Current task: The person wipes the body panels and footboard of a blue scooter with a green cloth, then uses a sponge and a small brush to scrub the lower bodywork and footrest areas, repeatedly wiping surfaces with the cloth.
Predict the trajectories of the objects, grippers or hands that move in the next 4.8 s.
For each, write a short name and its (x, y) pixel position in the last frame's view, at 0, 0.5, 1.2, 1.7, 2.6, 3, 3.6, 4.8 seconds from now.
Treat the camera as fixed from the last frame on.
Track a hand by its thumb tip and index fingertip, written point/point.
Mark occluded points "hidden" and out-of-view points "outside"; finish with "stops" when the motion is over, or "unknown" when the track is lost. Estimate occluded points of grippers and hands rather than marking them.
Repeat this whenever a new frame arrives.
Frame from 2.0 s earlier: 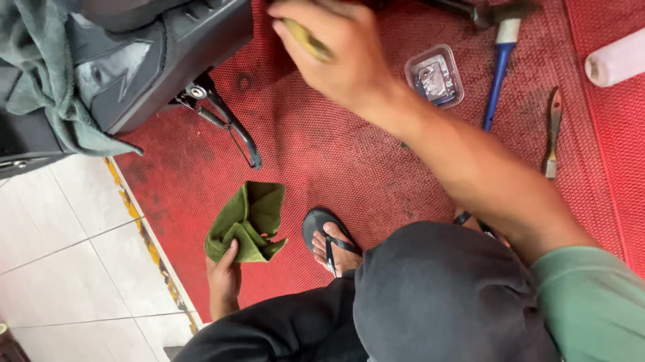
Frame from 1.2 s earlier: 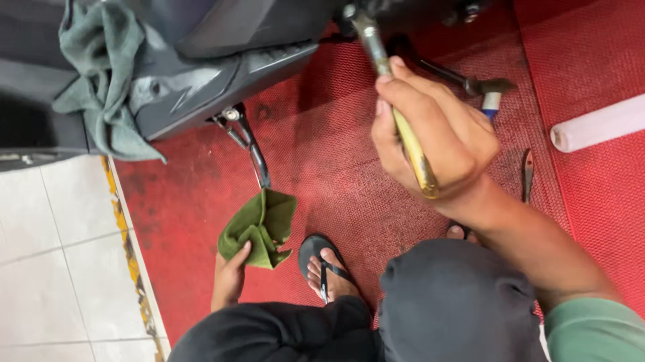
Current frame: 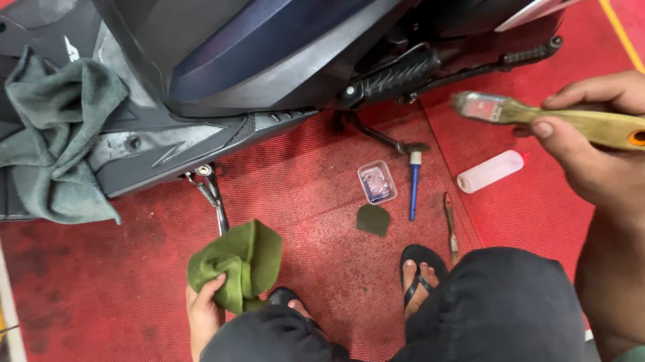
olive green cloth: (237, 266) (240, 277) (242, 276) (240, 278) (230, 306) outside (324, 276) (325, 271)
yellow-handled flat brush: (554, 119) (459, 3) (431, 6) (431, 22) (357, 269) (329, 291) stops
dark green sponge pad: (373, 219) (373, 219) (373, 219) (373, 219) (373, 219) (358, 221) (364, 241) (356, 208)
small clear plastic tub: (377, 182) (377, 182) (377, 182) (377, 182) (377, 182) (377, 182) (381, 224) (316, 202)
left hand: (218, 278)/(217, 257) (232, 282)/(232, 268) (237, 282)/(236, 266) (234, 284)/(233, 268) (226, 305)/(229, 284) (264, 325)/(254, 339) (316, 261)/(322, 252) (322, 262)/(316, 253)
right hand: (527, 135)/(533, 117) (462, 19)/(477, 18) (427, 14)/(441, 10) (415, 27)/(418, 16) (354, 263)/(362, 270) (370, 242)/(371, 225) (384, 247)/(383, 231) (380, 212)/(368, 203)

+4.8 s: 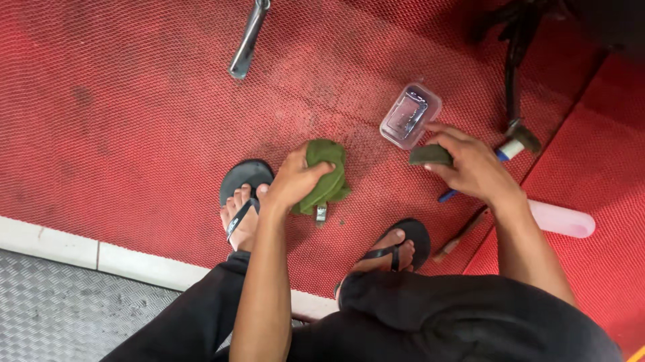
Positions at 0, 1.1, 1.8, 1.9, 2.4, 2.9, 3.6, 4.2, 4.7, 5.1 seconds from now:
olive green cloth: (324, 175) (339, 174) (345, 150) (346, 152) (350, 142) (357, 151) (370, 151) (361, 131) (358, 112) (357, 109)
dark green sponge pad: (430, 156) (419, 112) (413, 99) (414, 104) (491, 159) (499, 241) hidden hidden hidden hidden
left hand: (330, 166)/(328, 149) (343, 169)/(350, 147) (348, 142)/(343, 129) (348, 144)/(343, 131) (348, 124)/(352, 113) (364, 103)/(365, 109) (378, 109)/(379, 114) (361, 84)/(369, 90) (355, 62)/(369, 67) (352, 59)/(367, 67)
right hand: (429, 168)/(427, 149) (426, 105)/(435, 97) (413, 101)/(425, 95) (418, 102)/(430, 96) (496, 139)/(492, 120) (502, 201)/(510, 155) unknown

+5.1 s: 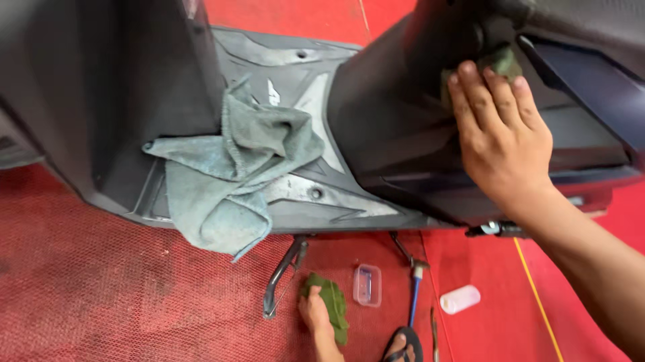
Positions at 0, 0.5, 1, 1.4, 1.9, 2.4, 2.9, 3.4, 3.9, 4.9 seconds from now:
dark green sponge pad: (486, 72) (406, 46) (361, 126) (356, 112) (391, 38) (352, 76) (390, 146) (403, 181) (418, 229) (435, 234)
left hand: (315, 276)/(318, 275) (308, 277)/(308, 273) (309, 276)/(308, 275) (303, 274)/(301, 271) (294, 275)/(290, 270) (304, 275)/(301, 268) (311, 279)/(313, 277) (306, 286)/(315, 281) (315, 285)/(321, 279) (317, 288)/(325, 283)
right hand: (464, 97)/(452, 55) (379, 120)/(369, 82) (348, 147)/(337, 121) (346, 137)/(338, 113) (349, 99)/(358, 70) (352, 109)/(354, 97) (395, 190)/(369, 165) (414, 226)/(395, 206) (383, 244)/(379, 214) (427, 249)/(431, 224)

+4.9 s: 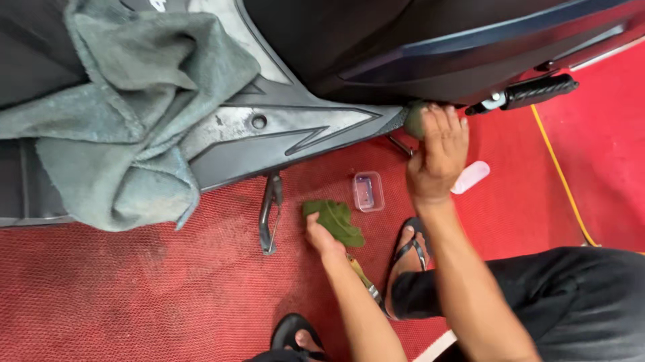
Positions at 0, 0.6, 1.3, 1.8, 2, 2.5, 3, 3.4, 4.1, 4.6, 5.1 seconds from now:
olive green cloth: (335, 221) (338, 219) (343, 221) (345, 221) stops
dark green sponge pad: (419, 120) (414, 122) (515, 69) (582, 46) (605, 30) (565, 52) (481, 82) (519, 12) outside outside outside
left hand: (310, 206)/(319, 197) (314, 204)/(324, 195) (318, 204)/(327, 193) (318, 200)/(331, 190) (319, 202)/(330, 193) (321, 201)/(332, 191) (320, 203)/(330, 194) (326, 202)/(336, 195) (324, 200)/(334, 192) stops
right hand: (413, 139)/(412, 108) (425, 139)/(417, 119) (490, 96)/(517, 58) (548, 74)/(610, 19) (533, 77)/(593, 38) (548, 59)/(571, 39) (490, 105)/(507, 62) (512, 32)/outside (600, 32)/outside (605, 29)/outside (603, 9)/outside

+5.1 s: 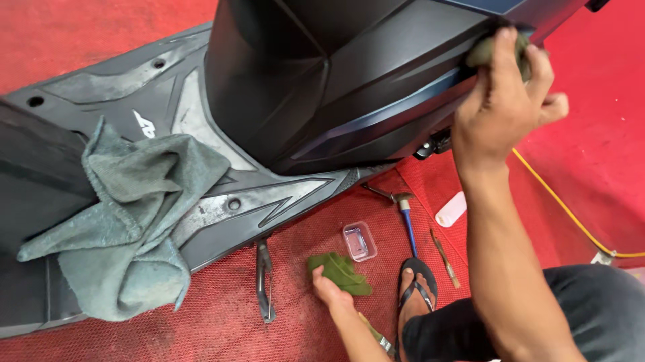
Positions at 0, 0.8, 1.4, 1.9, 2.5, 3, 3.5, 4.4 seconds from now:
olive green cloth: (340, 273) (339, 273) (342, 274) (340, 274) (354, 267) (325, 275) (318, 301) (318, 301)
dark green sponge pad: (499, 53) (452, 28) hidden hidden (332, 183) (277, 216) (189, 249) (218, 237)
left hand: (316, 259)/(324, 248) (316, 260)/(324, 251) (316, 257)/(322, 251) (315, 263)/(318, 255) (341, 256)/(345, 251) (321, 258)/(320, 273) (232, 303)/(240, 296) (207, 248)/(182, 252)
right hand: (477, 74)/(495, 33) (376, 61)/(372, 5) (336, 44)/(323, 38) (335, 80)/(315, 70) (324, 199)/(303, 192) (283, 239)/(252, 230) (218, 267)/(184, 265) (324, 226)/(296, 220)

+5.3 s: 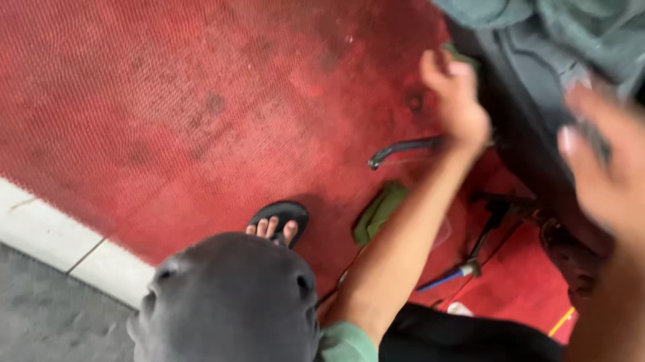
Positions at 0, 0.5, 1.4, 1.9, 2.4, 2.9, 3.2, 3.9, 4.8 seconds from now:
dark green sponge pad: (462, 58) (459, 19) (472, 102) (432, 85) outside outside (471, 72) outside outside
grey-blue towel: (564, 25) (564, 25) outside outside outside (546, 28) (586, 83) (605, 67) (605, 67)
left hand: (474, 74)/(446, 53) (462, 49)/(446, 14) (479, 103)/(489, 102) (435, 93)/(442, 84) outside (454, 13)/outside (473, 79)/(467, 59) outside outside
right hand: (571, 136)/(581, 99) (551, 50)/(586, 8) outside (478, 18)/outside (565, 35)/outside (503, 92)/(514, 56) (561, 121)/(588, 91) outside outside

